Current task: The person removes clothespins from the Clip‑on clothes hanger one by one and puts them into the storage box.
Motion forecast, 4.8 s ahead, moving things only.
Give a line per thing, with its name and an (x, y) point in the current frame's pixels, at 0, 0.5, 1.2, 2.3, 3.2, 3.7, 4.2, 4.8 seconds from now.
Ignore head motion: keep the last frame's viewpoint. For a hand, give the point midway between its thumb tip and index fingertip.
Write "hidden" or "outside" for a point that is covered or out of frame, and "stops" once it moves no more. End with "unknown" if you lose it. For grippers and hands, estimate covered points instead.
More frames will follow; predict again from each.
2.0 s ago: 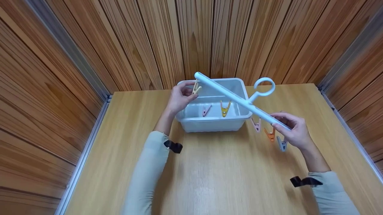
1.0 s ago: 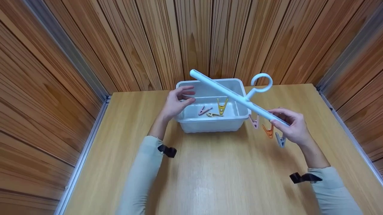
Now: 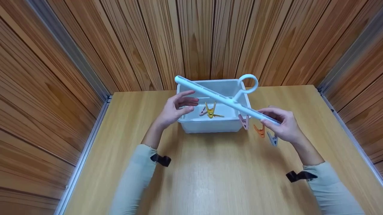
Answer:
light blue clip-on hanger: (229, 103) (227, 101) (224, 102) (222, 104) stops
yellow clothespin: (211, 110) (208, 110) (206, 111) (203, 112) (203, 113) (204, 112) (206, 110) (208, 108)
grey-blue clothespin: (274, 139) (270, 138) (267, 140) (265, 141) (265, 142) (264, 142) (262, 143) (259, 145)
orange clothespin: (260, 131) (257, 130) (254, 132) (252, 134) (253, 134) (251, 133) (250, 134) (248, 136)
left hand: (197, 100) (200, 103) (206, 105) (208, 108) (208, 108) (208, 110) (211, 109) (212, 108)
right hand: (263, 117) (260, 116) (257, 118) (254, 120) (255, 121) (254, 121) stops

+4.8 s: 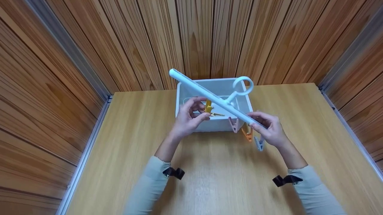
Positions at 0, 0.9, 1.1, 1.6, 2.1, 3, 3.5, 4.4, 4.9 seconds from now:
light blue clip-on hanger: (221, 103) (220, 103) (221, 103) (222, 104) (223, 105) (236, 99) (243, 99) (251, 100) (249, 100)
yellow clothespin: (208, 107) (207, 106) (207, 107) (207, 108) (206, 110) (199, 104) (195, 95) (193, 87) (197, 87)
grey-blue clothespin: (260, 144) (260, 144) (260, 144) (262, 143) (264, 143) (273, 143) (279, 144) (286, 147) (284, 147)
orange clothespin: (248, 135) (248, 135) (248, 135) (249, 134) (251, 135) (261, 133) (266, 134) (274, 137) (273, 137)
left hand: (212, 107) (211, 106) (211, 107) (210, 108) (209, 110) (202, 106) (198, 98) (196, 89) (199, 89)
right hand: (252, 120) (252, 121) (252, 120) (253, 120) (255, 121) (267, 119) (273, 119) (280, 122) (279, 122)

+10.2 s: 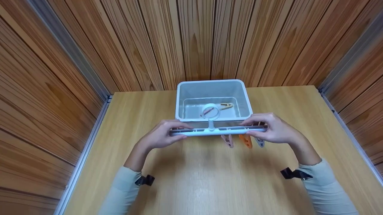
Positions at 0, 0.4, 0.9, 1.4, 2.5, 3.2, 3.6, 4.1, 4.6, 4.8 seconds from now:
light blue clip-on hanger: (214, 131) (211, 128) (207, 122) (207, 116) (209, 118) (213, 121) (214, 125) (213, 127) (211, 123) (211, 122)
grey-blue clothespin: (260, 142) (254, 134) (251, 124) (249, 116) (252, 122) (256, 130) (258, 134) (261, 135) (259, 127) (257, 124)
orange clothespin: (247, 141) (240, 134) (237, 127) (235, 121) (237, 125) (240, 130) (240, 136) (238, 137) (238, 131) (238, 128)
left hand: (193, 134) (187, 133) (182, 130) (180, 126) (182, 125) (185, 129) stops
right hand: (247, 130) (259, 118) (262, 114) (259, 115) (257, 122) (257, 125) (260, 128) (261, 132) (259, 125) (257, 121)

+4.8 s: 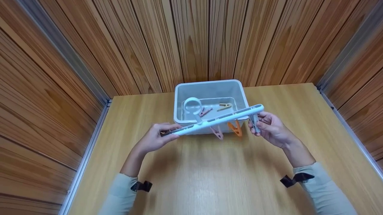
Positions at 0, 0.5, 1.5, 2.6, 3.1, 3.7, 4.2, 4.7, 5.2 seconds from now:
light blue clip-on hanger: (209, 122) (211, 120) (210, 121) (196, 113) (188, 114) (181, 114) (176, 114) (177, 114) (179, 112)
grey-blue clothespin: (255, 124) (254, 117) (254, 114) (251, 105) (241, 99) (233, 92) (226, 91) (217, 111) (217, 111)
orange clothespin: (236, 128) (238, 123) (236, 125) (222, 110) (214, 109) (204, 109) (199, 109) stops
left hand: (184, 132) (188, 133) (187, 133) (176, 131) (169, 132) (162, 135) (157, 137) stops
right hand: (255, 121) (254, 112) (254, 112) (252, 106) (243, 99) (235, 92) (229, 92) stops

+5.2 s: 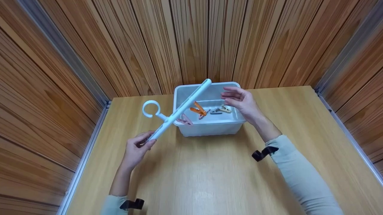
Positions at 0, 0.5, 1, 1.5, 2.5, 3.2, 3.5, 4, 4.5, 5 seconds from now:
light blue clip-on hanger: (178, 113) (180, 112) (186, 111) (192, 112) (200, 115) (200, 117) (201, 118) stops
orange clothespin: (199, 109) (203, 108) (212, 110) (218, 113) (226, 119) (226, 121) (225, 123) (226, 124) (228, 127) (229, 123)
left hand: (157, 136) (159, 132) (163, 126) (169, 126) (176, 125) (176, 127) (177, 129) (177, 130) (176, 130) (179, 131)
right hand: (227, 94) (228, 97) (228, 103) (228, 109) (228, 120) (228, 121) stops

